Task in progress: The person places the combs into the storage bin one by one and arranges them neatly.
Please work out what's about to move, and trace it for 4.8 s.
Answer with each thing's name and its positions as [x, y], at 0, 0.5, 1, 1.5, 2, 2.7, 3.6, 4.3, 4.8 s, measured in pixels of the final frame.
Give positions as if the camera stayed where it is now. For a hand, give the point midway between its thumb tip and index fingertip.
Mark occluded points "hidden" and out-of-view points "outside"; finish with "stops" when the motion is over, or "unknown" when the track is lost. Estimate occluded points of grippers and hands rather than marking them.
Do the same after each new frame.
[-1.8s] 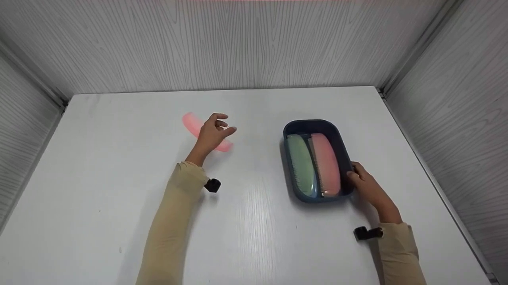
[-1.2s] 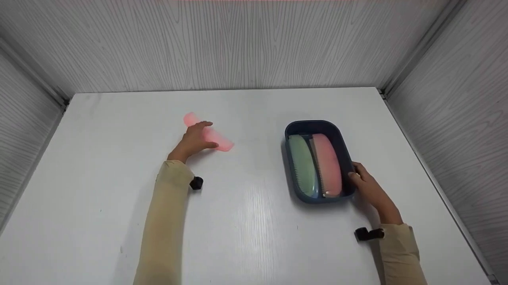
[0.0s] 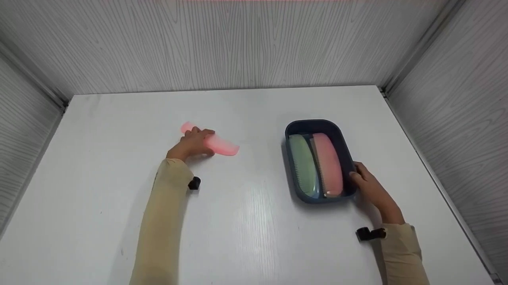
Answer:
translucent pink comb: [210, 141] [210, 141] [210, 144] [211, 146] [210, 150] [218, 159] [226, 153] [256, 146] [280, 153]
left hand: [211, 139] [211, 139] [209, 139] [210, 143] [208, 145] [216, 147] [227, 139] [254, 131] [275, 137]

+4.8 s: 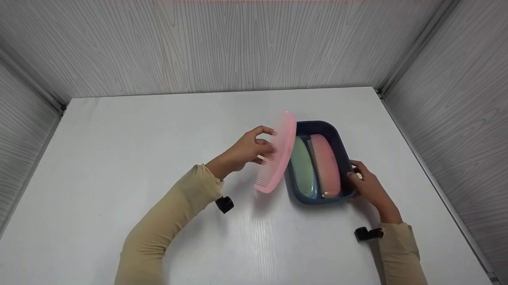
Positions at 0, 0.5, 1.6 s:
translucent pink comb: [278, 154] [300, 158] [301, 159]
left hand: [273, 138] [290, 147] [291, 150]

